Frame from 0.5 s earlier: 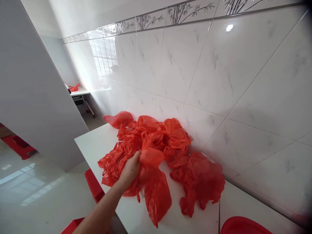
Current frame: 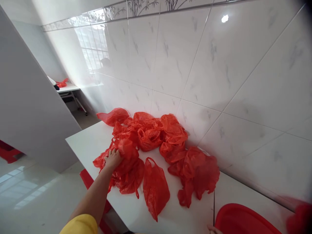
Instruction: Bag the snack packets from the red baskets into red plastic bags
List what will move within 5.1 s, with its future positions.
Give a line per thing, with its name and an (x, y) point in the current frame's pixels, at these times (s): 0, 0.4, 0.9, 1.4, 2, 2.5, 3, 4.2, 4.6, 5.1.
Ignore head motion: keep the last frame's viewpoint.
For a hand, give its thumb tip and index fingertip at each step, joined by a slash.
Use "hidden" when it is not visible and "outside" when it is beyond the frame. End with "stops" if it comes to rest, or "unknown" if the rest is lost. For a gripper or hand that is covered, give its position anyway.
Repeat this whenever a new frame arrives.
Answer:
red plastic bag: (156, 187) (156, 187) (156, 188) (167, 203) (176, 198) (176, 213) (179, 215) (184, 202) (187, 204) (188, 205)
red plastic basket: (301, 220) (301, 220) (301, 220) (301, 220) (301, 220) (301, 220) (301, 220) (301, 220) (301, 220) outside
left hand: (121, 155)/(121, 152) (127, 154)/(121, 144) (152, 167)/(151, 157) (169, 184)/(166, 187) (171, 176)/(170, 172) (173, 205)/(179, 193) (168, 197)/(172, 176) (176, 190)/(171, 170) (178, 192)/(173, 171) (177, 193)/(173, 171)

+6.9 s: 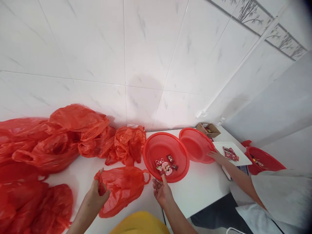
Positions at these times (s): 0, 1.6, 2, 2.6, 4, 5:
red plastic bag: (121, 189) (126, 187) (126, 188) (122, 187) (124, 193) (127, 174)
red plastic basket: (166, 157) (176, 180) stops
red polka-dot snack packet: (159, 164) (163, 184) (168, 185) (134, 177) (117, 197) hidden
round white and red snack packet: (167, 169) (167, 169) (167, 169) (167, 169) (136, 179) (119, 179)
small dark snack packet: (175, 167) (175, 167) (175, 167) (175, 167) (175, 167) (163, 185)
left hand: (109, 186)/(101, 169) (116, 187)/(107, 169) (114, 190)/(107, 171) (115, 191)/(109, 171) (115, 192)/(108, 171) (119, 172)/(111, 155)
right hand: (161, 174)/(157, 179) (169, 188)/(163, 182) (170, 177)/(170, 176) (133, 184)/(131, 176) (139, 182)/(139, 177) (164, 187)/(164, 183)

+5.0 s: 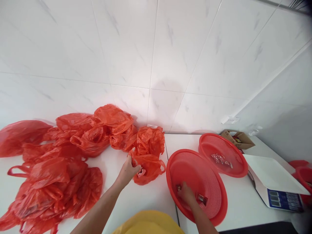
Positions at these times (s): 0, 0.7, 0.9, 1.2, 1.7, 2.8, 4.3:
red plastic bag: (147, 168) (144, 170) (145, 171) (145, 170) (144, 171) (143, 171) (146, 182)
small dark snack packet: (179, 189) (158, 164) hidden hidden hidden hidden hidden
dark red snack packet: (202, 199) (202, 199) (202, 199) (198, 196) (193, 192) (138, 172) hidden
left hand: (141, 165)/(135, 149) (138, 170)/(134, 153) (137, 170)/(132, 153) (138, 170)/(133, 152) (134, 172)/(130, 154) (135, 172)/(131, 156) (135, 169)/(135, 170)
right hand: (180, 191)/(180, 187) (156, 167)/(156, 162) (180, 168)/(181, 164) unknown

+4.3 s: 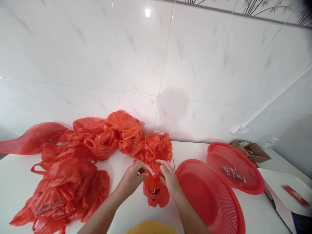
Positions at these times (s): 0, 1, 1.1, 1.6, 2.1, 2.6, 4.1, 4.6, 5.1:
red plastic bag: (156, 189) (153, 189) (153, 191) (154, 188) (151, 186) (149, 188) (57, 179) (76, 173) (78, 174)
left hand: (145, 174)/(145, 175) (146, 177)/(147, 179) (146, 176)/(147, 177) (148, 175)/(147, 177) (141, 178)/(142, 179) (129, 183)/(131, 184) (54, 184)/(50, 179) (79, 178)/(68, 174) (76, 181)/(71, 179)
right hand: (161, 165)/(156, 163) (156, 171)/(151, 176) (158, 172)/(152, 181) (158, 174)/(153, 170) (160, 171)/(159, 168) (167, 175)/(166, 173) unknown

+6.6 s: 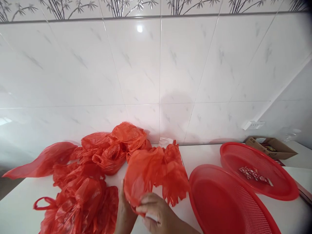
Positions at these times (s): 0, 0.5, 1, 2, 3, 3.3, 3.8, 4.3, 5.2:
red plastic bag: (142, 174) (138, 190) (141, 193) (150, 201) (163, 223) (160, 198) (165, 221) (173, 216) (167, 210)
crumpled red plastic bag: (173, 180) (174, 190) (162, 155) stops
red plastic basket: (258, 171) (258, 171) (258, 171) (258, 171) (258, 171) (258, 171) (258, 171) (258, 171) (220, 157)
left hand: (138, 197)/(125, 181) (127, 201)/(129, 196) unknown
right hand: (146, 219)/(135, 209) (170, 213)/(165, 201) (164, 153)/(162, 144) (162, 206)/(160, 190) (176, 197)/(175, 199) (179, 201)/(183, 213) (184, 211)/(186, 225) (172, 213)/(168, 212) (205, 178)/(207, 166)

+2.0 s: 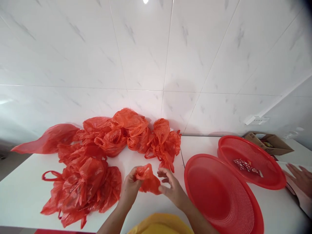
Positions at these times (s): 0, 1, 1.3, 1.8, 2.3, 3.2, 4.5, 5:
red plastic bag: (148, 180) (159, 199) (157, 179) (161, 197) (169, 193) (164, 189) (160, 195) (150, 198)
red plastic basket: (252, 162) (252, 162) (252, 162) (252, 162) (252, 162) (218, 147) (221, 196) (219, 198)
left hand: (145, 175)/(146, 170) (154, 182)/(160, 190) (144, 180)/(140, 170) (150, 180)/(153, 176) (155, 169)/(157, 177) (148, 175)/(147, 170) (143, 175)/(145, 173) (133, 177)/(137, 176)
right hand: (159, 185)/(158, 172) (173, 179)/(172, 180) (176, 182)/(178, 192) (179, 191)/(180, 202) (168, 192)/(164, 191) (200, 165)/(204, 155) (182, 197)/(183, 197) unknown

